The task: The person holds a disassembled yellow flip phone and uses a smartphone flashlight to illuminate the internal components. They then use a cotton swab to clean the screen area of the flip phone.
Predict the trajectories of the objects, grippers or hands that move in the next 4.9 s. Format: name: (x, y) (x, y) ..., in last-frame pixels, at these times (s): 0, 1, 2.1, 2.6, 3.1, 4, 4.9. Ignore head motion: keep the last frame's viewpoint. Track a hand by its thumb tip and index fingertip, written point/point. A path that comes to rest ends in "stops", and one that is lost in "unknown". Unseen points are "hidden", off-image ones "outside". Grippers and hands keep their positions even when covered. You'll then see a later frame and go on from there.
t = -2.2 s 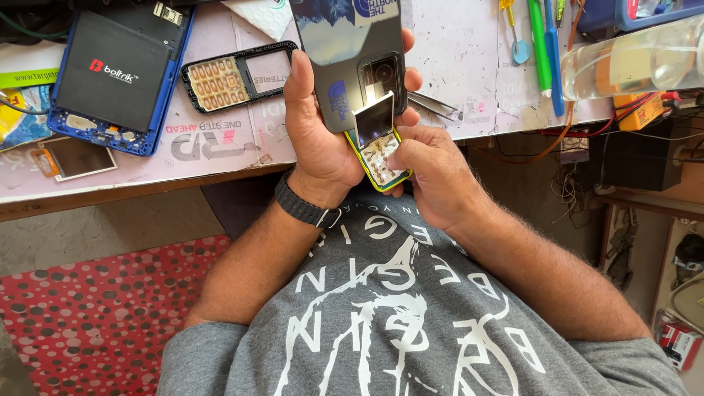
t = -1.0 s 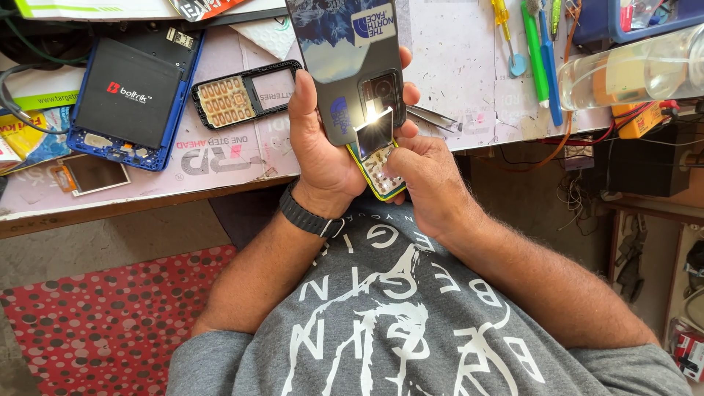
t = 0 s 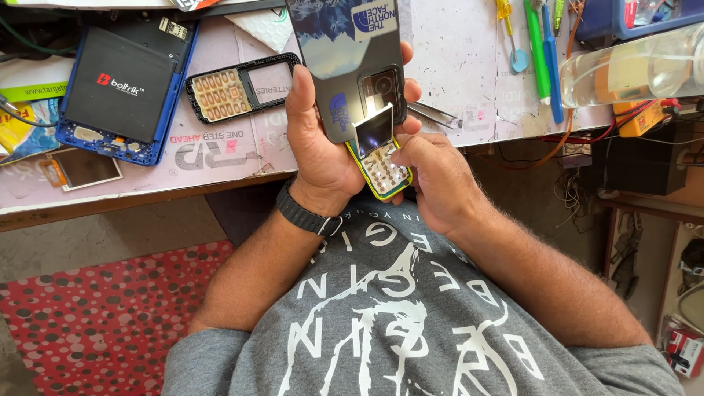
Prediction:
left hand: (287, 74)/(383, 51) (292, 76)/(388, 53) (285, 78)/(382, 51) (288, 80)/(385, 55) (285, 81)/(383, 54) (291, 91)/(383, 58) (292, 89)/(389, 57)
right hand: (397, 154)/(379, 156) (395, 152)/(383, 161) (394, 153)/(384, 159) (400, 154)/(392, 163) (405, 158)/(397, 166) (402, 157)/(384, 151) (399, 154)/(383, 143)

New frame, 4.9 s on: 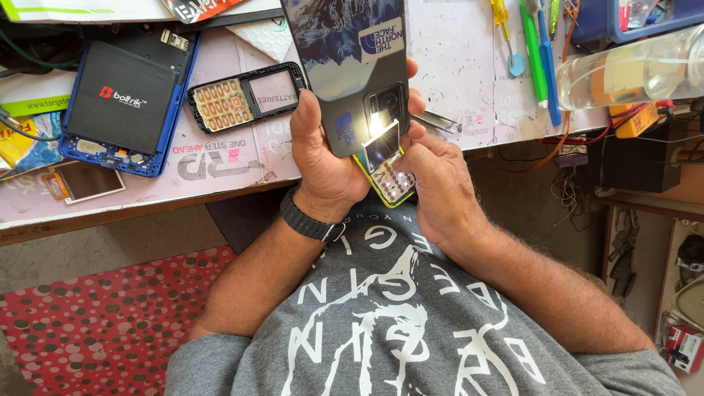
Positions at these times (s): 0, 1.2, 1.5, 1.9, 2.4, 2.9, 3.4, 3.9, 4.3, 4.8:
left hand: (294, 98)/(389, 64) (282, 80)/(378, 59) stops
right hand: (399, 159)/(383, 148) (399, 177)/(382, 167) (399, 179)/(381, 169) (396, 177)/(380, 165) (393, 177)/(376, 158) (390, 177)/(374, 158) stops

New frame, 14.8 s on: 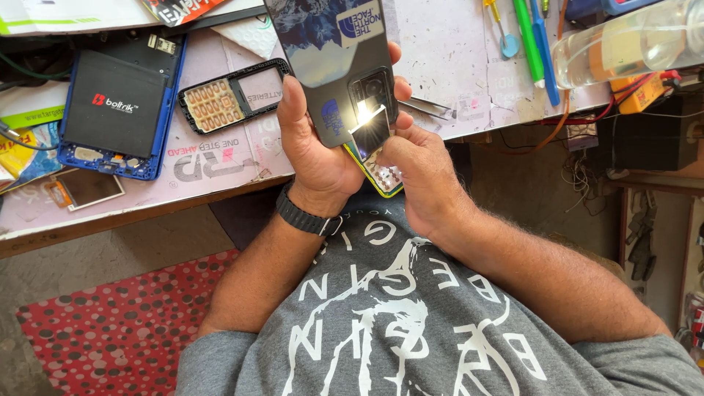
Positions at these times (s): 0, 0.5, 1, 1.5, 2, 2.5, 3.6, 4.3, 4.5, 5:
right hand: (382, 155)/(367, 140) (383, 159)/(364, 139) (387, 158)/(367, 137) (386, 160)/(368, 139) (383, 162)/(363, 136) (392, 168)/(369, 146) (391, 171)/(370, 149) (387, 167)/(366, 143) (384, 166)/(366, 142) (381, 168)/(363, 142)

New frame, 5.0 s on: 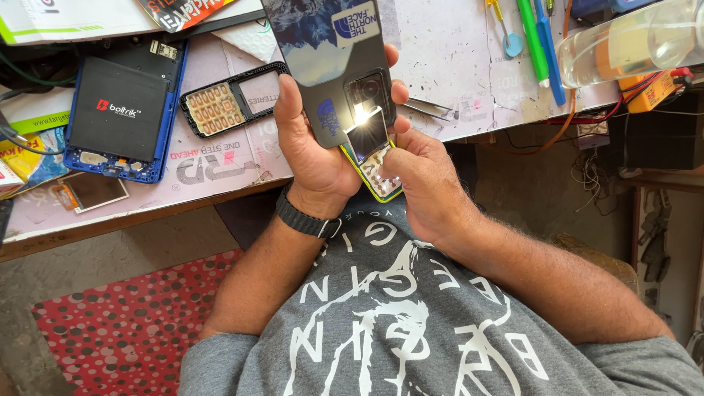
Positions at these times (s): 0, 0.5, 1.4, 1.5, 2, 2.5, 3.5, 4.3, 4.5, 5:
right hand: (383, 169)/(365, 143) (384, 169)/(365, 145) (386, 167)/(364, 143) (387, 166)/(366, 140) (397, 159)/(378, 147) (391, 161)/(371, 140) (383, 160)/(362, 132) (379, 169)/(362, 140) (391, 168)/(366, 132) (389, 166)/(366, 138)

